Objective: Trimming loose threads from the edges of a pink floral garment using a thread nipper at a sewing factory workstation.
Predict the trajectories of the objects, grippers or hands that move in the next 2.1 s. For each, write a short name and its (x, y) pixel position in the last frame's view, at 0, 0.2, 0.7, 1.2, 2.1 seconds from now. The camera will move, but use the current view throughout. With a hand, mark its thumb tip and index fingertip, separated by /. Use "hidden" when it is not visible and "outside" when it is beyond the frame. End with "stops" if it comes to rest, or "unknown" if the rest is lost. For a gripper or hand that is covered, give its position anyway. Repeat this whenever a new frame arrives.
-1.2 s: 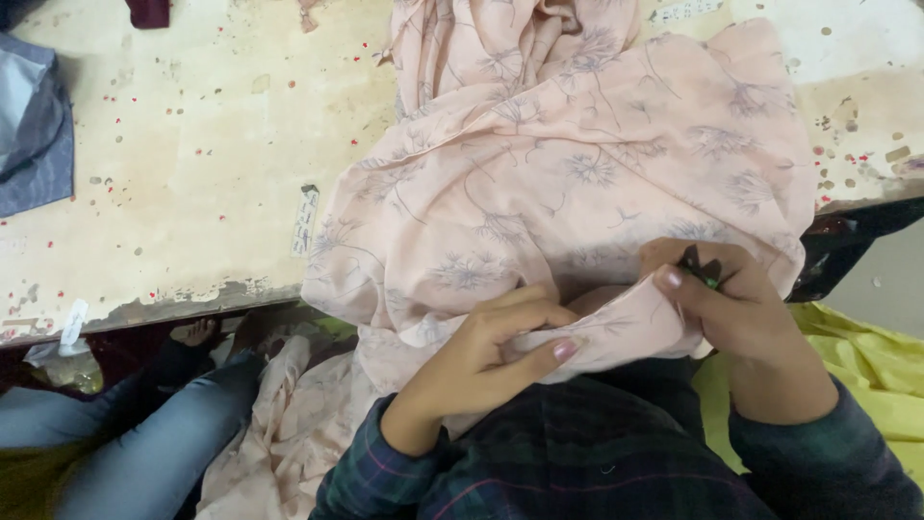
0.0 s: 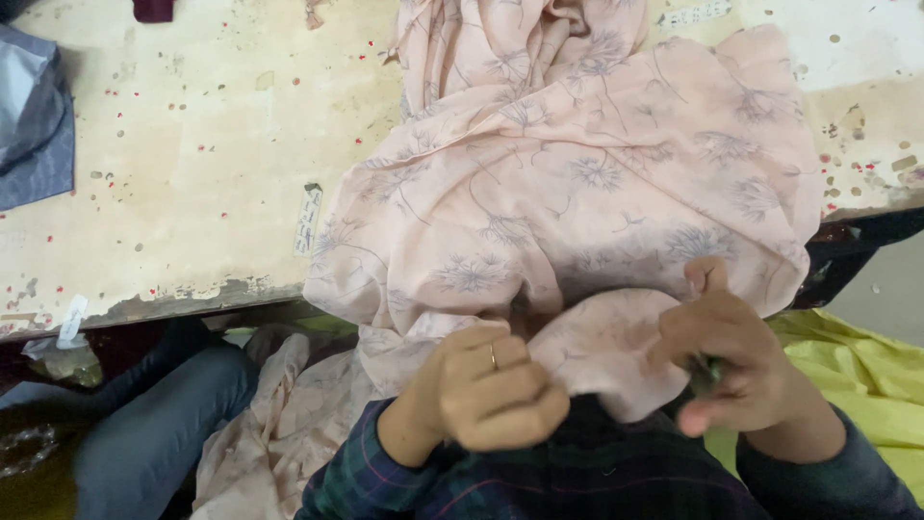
black thread nipper: (703, 371) (634, 362) (627, 368) (805, 265) (613, 335)
left hand: (563, 375)/(552, 395) (567, 386)/(560, 412) (566, 379)/(560, 409) (516, 344)/(515, 349) (546, 344)/(545, 350)
right hand: (690, 430)/(656, 379) (631, 378)/(629, 341) (627, 381)/(623, 349) (750, 264)/(752, 288) (613, 339)/(601, 305)

